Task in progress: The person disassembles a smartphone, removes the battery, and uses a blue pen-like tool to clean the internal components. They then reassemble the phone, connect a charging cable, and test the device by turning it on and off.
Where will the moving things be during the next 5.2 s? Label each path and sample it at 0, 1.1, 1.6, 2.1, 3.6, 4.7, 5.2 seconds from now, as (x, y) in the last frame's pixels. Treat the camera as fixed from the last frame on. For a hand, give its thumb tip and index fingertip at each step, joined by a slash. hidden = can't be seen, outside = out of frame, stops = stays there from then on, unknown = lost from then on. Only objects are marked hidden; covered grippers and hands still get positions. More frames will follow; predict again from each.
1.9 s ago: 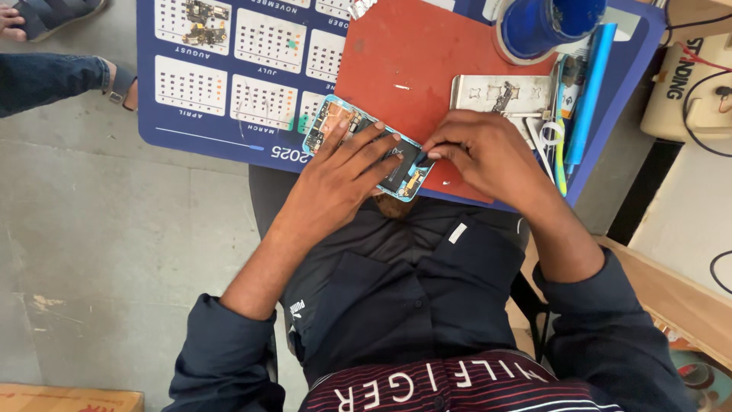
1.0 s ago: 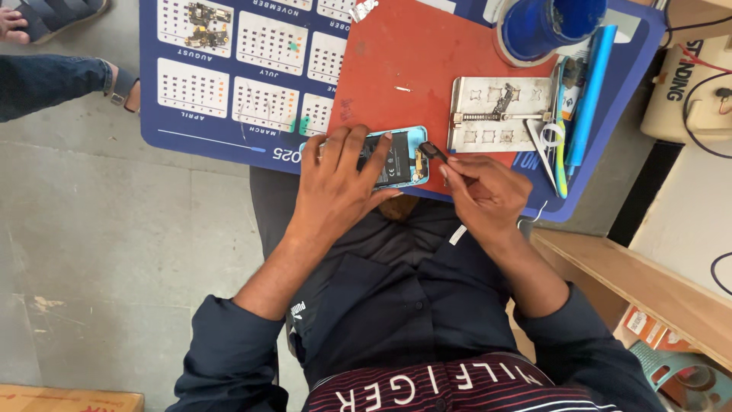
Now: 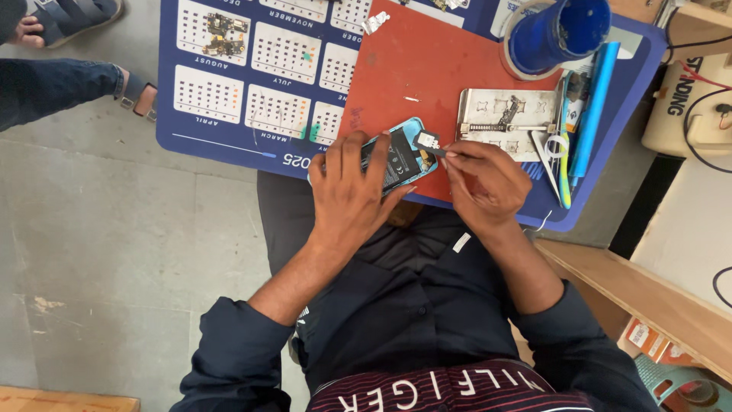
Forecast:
opened light-blue smartphone: (375, 161) (417, 163) (393, 158) (362, 175) (338, 183) (389, 181) (404, 168)
small black speaker module: (430, 143) (453, 137) (429, 129) (398, 140) hidden hidden hidden
blue pen-like screwdriver: (594, 113) (594, 113) (594, 113) (594, 113) (594, 113) (523, 121) (531, 105)
left hand: (409, 189)/(381, 135) (448, 184)/(435, 131) (426, 181)/(418, 126) (400, 195)/(388, 138) (363, 201)/(381, 171) (407, 204)/(427, 179) (427, 192)/(441, 166)
right hand: (445, 154)/(451, 152) (455, 157)/(455, 151) (435, 156)/(429, 142) (410, 165)/(402, 141) (532, 159)/(560, 138) (520, 132)/(533, 113) (527, 114)/(541, 93)

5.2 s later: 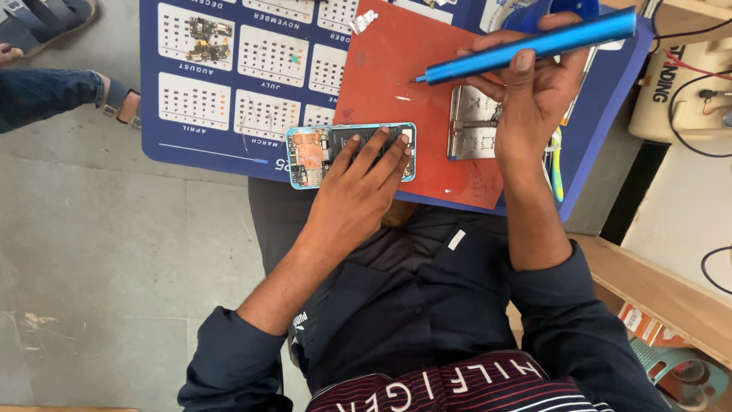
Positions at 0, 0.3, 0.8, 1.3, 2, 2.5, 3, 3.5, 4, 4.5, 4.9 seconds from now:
opened light-blue smartphone: (351, 156) (349, 149) (334, 162) (336, 166) (339, 164) (335, 170) (337, 166) (342, 167) (337, 151) (338, 142) (336, 142)
blue pen-like screwdriver: (526, 50) (514, 48) (499, 72) (492, 124) (484, 125) (473, 143) (508, 118) (471, 123) (426, 128) (435, 108) (516, 61)
left hand: (386, 188)/(403, 150) (386, 177)/(403, 140) (381, 181)/(384, 150) (389, 173)/(381, 150) (388, 167)/(382, 156) (385, 173)/(381, 158) (384, 180)/(385, 148) (381, 185)/(387, 149) (376, 173)/(382, 125) (377, 161)/(383, 113) (373, 160)/(378, 113)
right hand: (523, 53)/(543, 20) (511, 51)/(532, 21) (500, 70)/(525, 36) (502, 119)/(508, 95) (490, 119)/(498, 94) (476, 138)/(488, 112) (499, 118)/(524, 93) (454, 123)/(481, 89) (397, 134)/(425, 107) (397, 121)/(426, 93) (491, 71)/(507, 47)

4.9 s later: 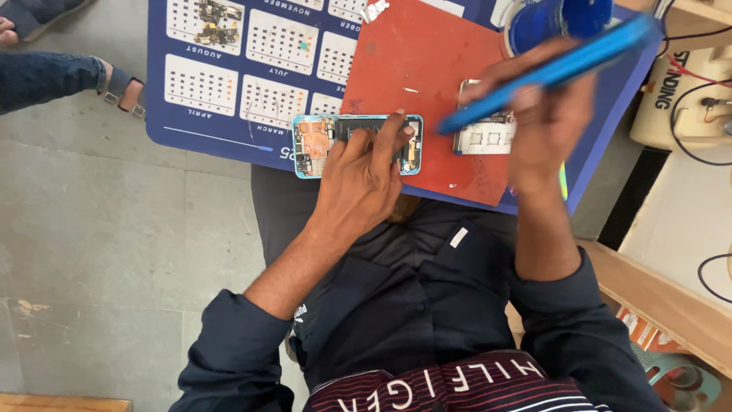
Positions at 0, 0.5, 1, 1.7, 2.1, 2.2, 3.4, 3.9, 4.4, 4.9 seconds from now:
opened light-blue smartphone: (358, 145) (352, 159) (362, 156) (350, 130) (343, 138) (343, 140) (337, 146) (342, 144) (340, 144) (335, 147)
blue pen-like screwdriver: (547, 76) (429, 122) (416, 105) (440, 158) (439, 155) (438, 156) (400, 179) (404, 175) stops
left hand: (392, 164)/(401, 119) (398, 197)/(396, 147) (400, 188)/(414, 150) (388, 160)/(392, 121) (406, 148)/(399, 146) (407, 149)/(399, 145) (362, 172)/(383, 140) (368, 169)/(389, 140) (365, 167)/(386, 137) (360, 171)/(383, 135)
right hand: (516, 83)/(531, 60) (410, 122)/(416, 108) (411, 112)/(423, 100) (415, 154)/(416, 141) (406, 153)/(412, 139) (406, 153)/(412, 139) (403, 172)/(396, 156) (406, 161)/(400, 148) (404, 162)/(398, 148) (406, 168)/(396, 151)

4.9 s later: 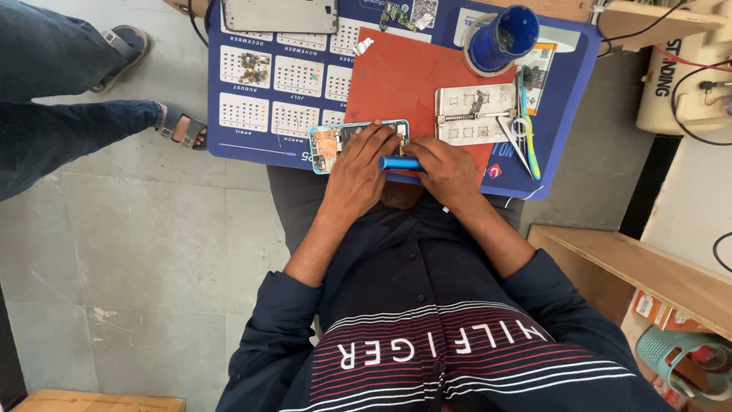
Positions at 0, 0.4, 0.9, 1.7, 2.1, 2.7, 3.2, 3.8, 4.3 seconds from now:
opened light-blue smartphone: (360, 147) (354, 152) (352, 157) (355, 158) (358, 157) (364, 153) (373, 151) (377, 147) (381, 147)
blue pen-like screwdriver: (417, 164) (440, 146) (419, 143) (412, 144) (416, 145) (422, 143) (509, 102) (479, 75) (494, 77)
left hand: (382, 164)/(398, 133) (408, 155)/(403, 151) (389, 161)/(388, 152) (384, 178)/(393, 155) (385, 178)/(398, 155) (390, 173)/(409, 150) (396, 174)/(417, 149) (400, 171)/(421, 146) (405, 171)/(424, 147)
right hand: (420, 161)/(410, 146) (419, 152)/(417, 144) (407, 149)/(415, 147) (403, 148)/(415, 144) (406, 147)/(414, 143) (419, 147)/(419, 141) (493, 106)/(517, 80) (465, 76)/(535, 44) (496, 74)/(573, 39)

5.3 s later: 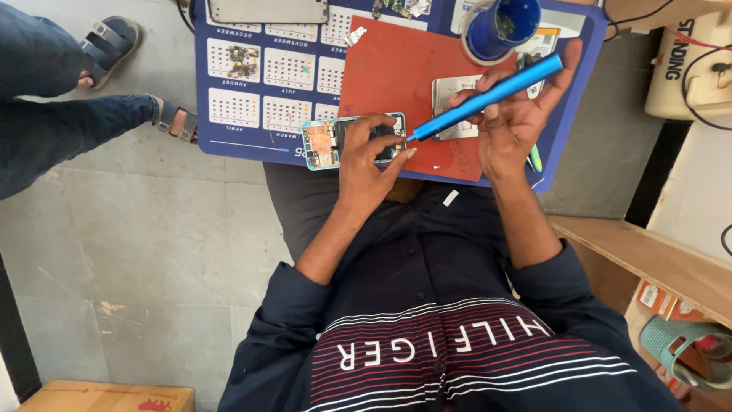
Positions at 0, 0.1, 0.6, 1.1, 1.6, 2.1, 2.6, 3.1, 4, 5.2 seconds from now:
blue pen-like screwdriver: (485, 100) (486, 100) (482, 107) (477, 105) (462, 102) (457, 102) (450, 112) (472, 102) (469, 112) (467, 100)
left hand: (409, 151)/(401, 142) (407, 150)/(402, 142) (409, 152)/(401, 144) (410, 169)/(405, 138) (405, 169)/(408, 135) (402, 166)/(408, 133) (401, 166)/(407, 133) (398, 155)/(396, 133) (397, 149)/(397, 140) (412, 162)/(411, 134)
right hand: (484, 107)/(565, 59) (485, 108)/(568, 61) (480, 115)/(564, 63) (463, 116)/(526, 79) (447, 114)/(501, 76) (444, 115)/(496, 76) (434, 125)/(483, 91) (457, 109)/(532, 67) (454, 120)/(529, 77) (449, 115)/(506, 76)

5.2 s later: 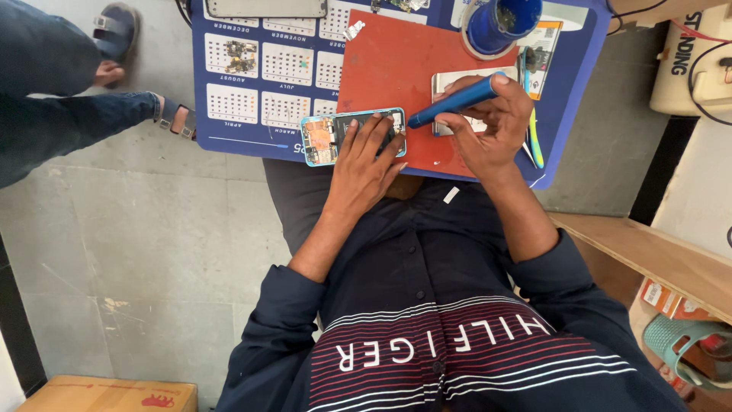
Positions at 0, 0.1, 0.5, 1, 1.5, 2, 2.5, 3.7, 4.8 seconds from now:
blue pen-like screwdriver: (455, 102) (456, 101) (448, 106) (441, 115) (437, 115) (436, 114) (427, 126) (485, 120) (496, 105)
metal circuit board holder: (468, 105) (468, 105) (468, 105) (468, 105) (468, 105) (468, 105) (468, 105) (468, 105) (514, 79)
left hand: (403, 164)/(401, 136) (403, 163)/(402, 135) (402, 161)/(403, 132) (400, 161)/(404, 132) (400, 159)/(404, 130) (398, 159)/(403, 128) (392, 156)/(400, 129) (388, 154)/(400, 127) (373, 160)/(383, 122)
right hand: (438, 117)/(494, 77) (437, 116)/(494, 76) (429, 121)/(480, 84) (422, 129)/(459, 104) (415, 130)/(452, 105) (410, 129)/(450, 105) (402, 137)/(435, 122) (468, 126)/(474, 97) (484, 108)/(485, 82)

